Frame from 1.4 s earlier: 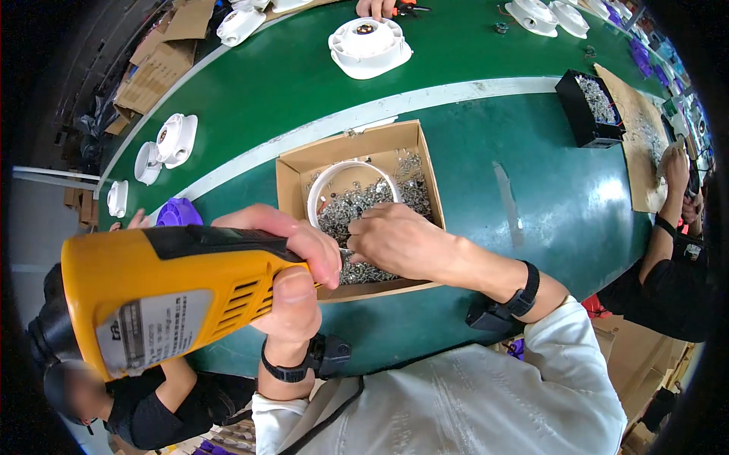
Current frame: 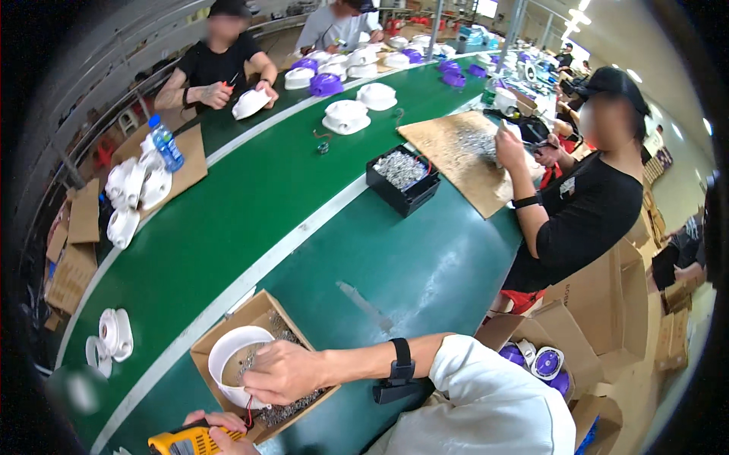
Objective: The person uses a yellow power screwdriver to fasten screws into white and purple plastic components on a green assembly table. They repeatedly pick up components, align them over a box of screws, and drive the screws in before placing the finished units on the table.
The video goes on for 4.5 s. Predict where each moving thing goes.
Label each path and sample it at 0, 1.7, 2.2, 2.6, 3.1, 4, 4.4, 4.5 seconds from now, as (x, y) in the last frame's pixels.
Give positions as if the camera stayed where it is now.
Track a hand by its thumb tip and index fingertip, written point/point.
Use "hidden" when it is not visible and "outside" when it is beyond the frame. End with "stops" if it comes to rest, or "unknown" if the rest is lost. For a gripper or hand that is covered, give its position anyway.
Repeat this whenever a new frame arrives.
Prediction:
yellow power screwdriver: (194, 441) (216, 436) (232, 438) (226, 433) (191, 439) (184, 442) (187, 431) (187, 430)
white plastic ring: (243, 364) (238, 191) stops
white plastic ring: (98, 356) (98, 356) (109, 358) (56, 330) (229, 362) (256, 364) stops
short red wire: (248, 409) (222, 251) stops
left hand: (208, 424)/(193, 409) (226, 421)/(207, 413) (235, 424)/(210, 415) (238, 416)/(217, 412) (209, 424)/(197, 408) (217, 435)/(194, 396) (212, 437)/(196, 387) (211, 434)/(198, 386)
right hand: (251, 390)/(262, 384) (124, 352)/(122, 348) (125, 350)/(120, 348) (83, 333)/(77, 331) (271, 378)/(259, 370) (289, 393)/(290, 386) stops

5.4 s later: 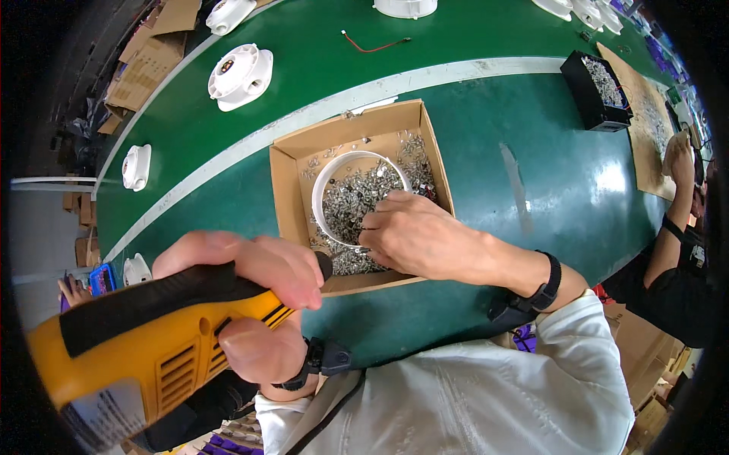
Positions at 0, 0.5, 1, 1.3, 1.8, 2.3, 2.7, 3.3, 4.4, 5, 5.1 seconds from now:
yellow power screwdriver: (165, 347) (188, 337) (184, 326) (185, 334) (144, 347) (152, 361) (160, 378) (214, 279) (267, 263) (278, 251) (280, 249)
white plastic ring: (362, 199) (358, 202) (357, 204) (355, 208) (360, 202) (363, 201) (361, 200) (402, 184) (260, 66) stops
left hand: (228, 361)/(209, 225) (266, 374)/(274, 210) (281, 361)/(287, 191) (308, 352)/(305, 193) (212, 391)/(201, 219) (204, 375)/(212, 240) (211, 366)/(189, 262) (260, 261)/(247, 230) (305, 261)/(285, 242) (310, 262)/(273, 235) (312, 261)/(274, 235)
right hand: (379, 255)/(380, 246) (382, 255)/(383, 250) (380, 256)/(386, 250) (379, 259)/(387, 252) (378, 252)/(369, 231) (368, 262)/(379, 247) (367, 259)/(375, 244) (380, 231)/(359, 216) (263, 106)/(253, 80) (387, 156)/(367, 102) (382, 146)/(358, 96)

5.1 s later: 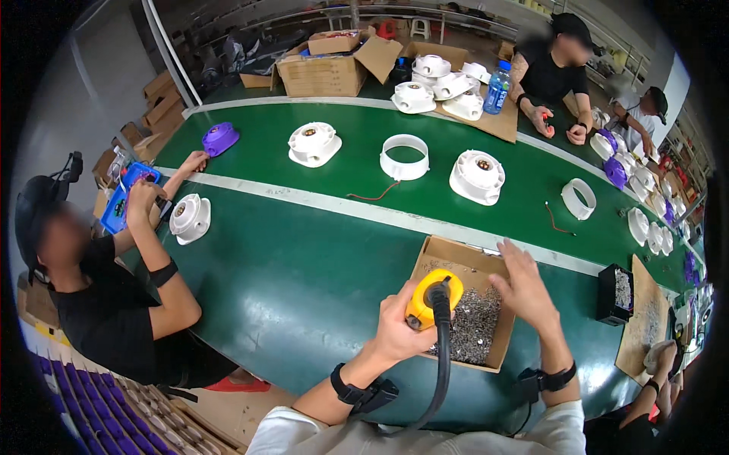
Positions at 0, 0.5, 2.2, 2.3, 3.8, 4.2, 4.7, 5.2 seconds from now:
yellow power screwdriver: (434, 299) (408, 301) hidden hidden hidden hidden hidden (385, 289)
left hand: (450, 317)/(436, 289) (440, 314)/(431, 295) (392, 285)/(389, 295) (392, 287)/(388, 298) (409, 289)/(394, 264) (416, 292)/(399, 266) (407, 288)/(392, 264) (417, 291)/(401, 263)
right hand: (498, 277)/(504, 243) (424, 209)/(423, 210) (473, 280)/(472, 264) (477, 279)/(475, 264) (421, 377)/(425, 332) (424, 377)/(431, 324) (446, 337)/(455, 295) (481, 287)/(491, 256)

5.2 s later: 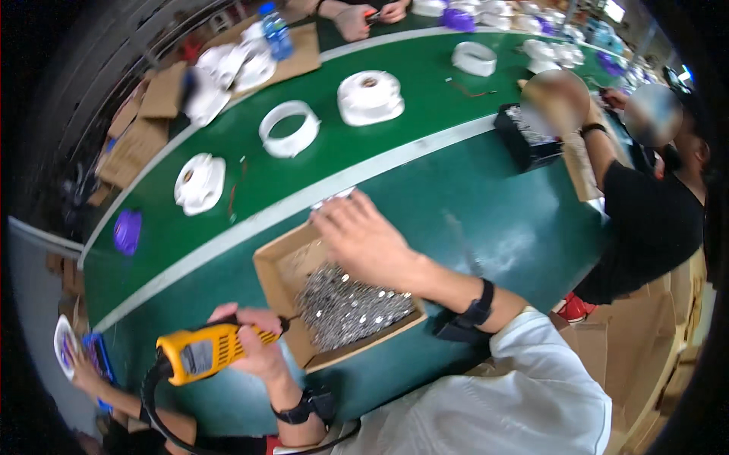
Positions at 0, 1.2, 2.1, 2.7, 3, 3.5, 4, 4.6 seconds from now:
yellow power screwdriver: (216, 347) (191, 424) (222, 299) (227, 310) (233, 334) stops
cardboard box of screws: (339, 290) (339, 290) (339, 283) (338, 283) (336, 287) (336, 287) (334, 290) (323, 297)
left hand: (241, 328)/(224, 306) (182, 430)/(163, 388) (234, 317)/(222, 318) (239, 331)/(215, 324) (265, 287)/(237, 267) (287, 261)/(268, 239) (287, 259)/(255, 244) (327, 323)/(276, 303)
right hand: (336, 249)/(320, 215) (336, 253)/(321, 219) (347, 190)/(338, 209) (349, 189)/(338, 204) (351, 193)/(340, 206) (357, 185)/(346, 202) (371, 182)/(364, 174) (404, 283)/(402, 239)

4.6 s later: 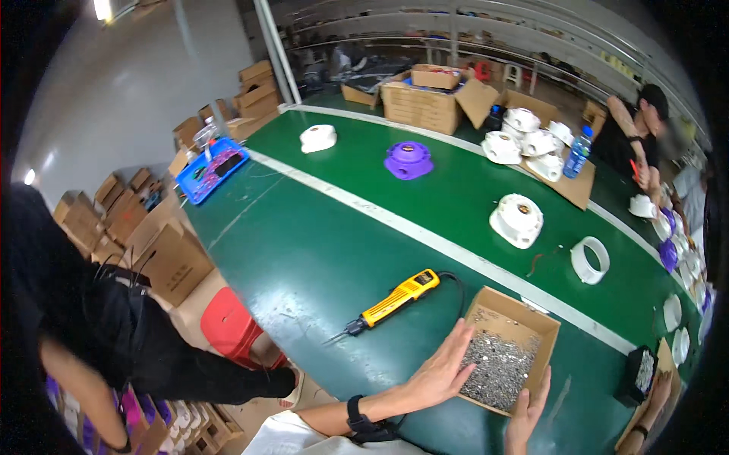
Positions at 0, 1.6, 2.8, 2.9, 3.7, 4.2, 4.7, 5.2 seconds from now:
yellow power screwdriver: (395, 300) (395, 300) (389, 276) (388, 269) hidden hidden hidden hidden
left hand: (473, 367)/(470, 325) (430, 379)/(439, 362) (386, 294)/(380, 271) (382, 287)/(377, 267) (428, 264)/(446, 266) (414, 281)/(428, 281) (417, 288)/(430, 290) (420, 288)/(435, 281)
right hand: (525, 391)/(548, 368) (553, 323)/(545, 318) (548, 319)/(539, 318) (549, 319)/(540, 318) (539, 311)/(532, 309) stops

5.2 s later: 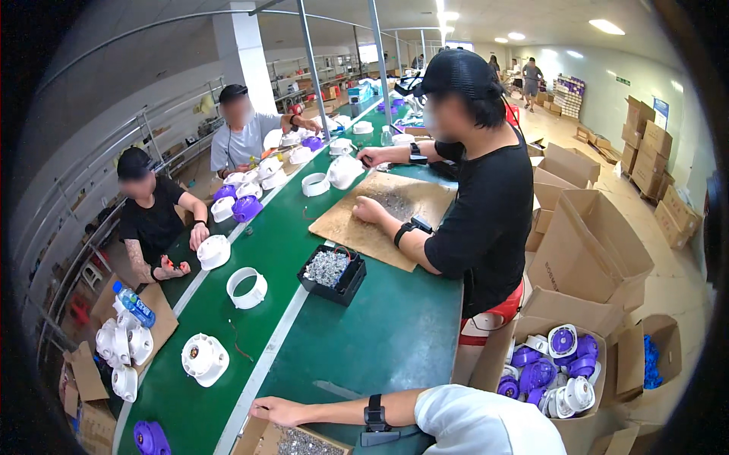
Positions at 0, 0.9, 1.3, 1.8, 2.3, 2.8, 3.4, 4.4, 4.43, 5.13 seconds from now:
cardboard box of screws: (290, 440) outside stops

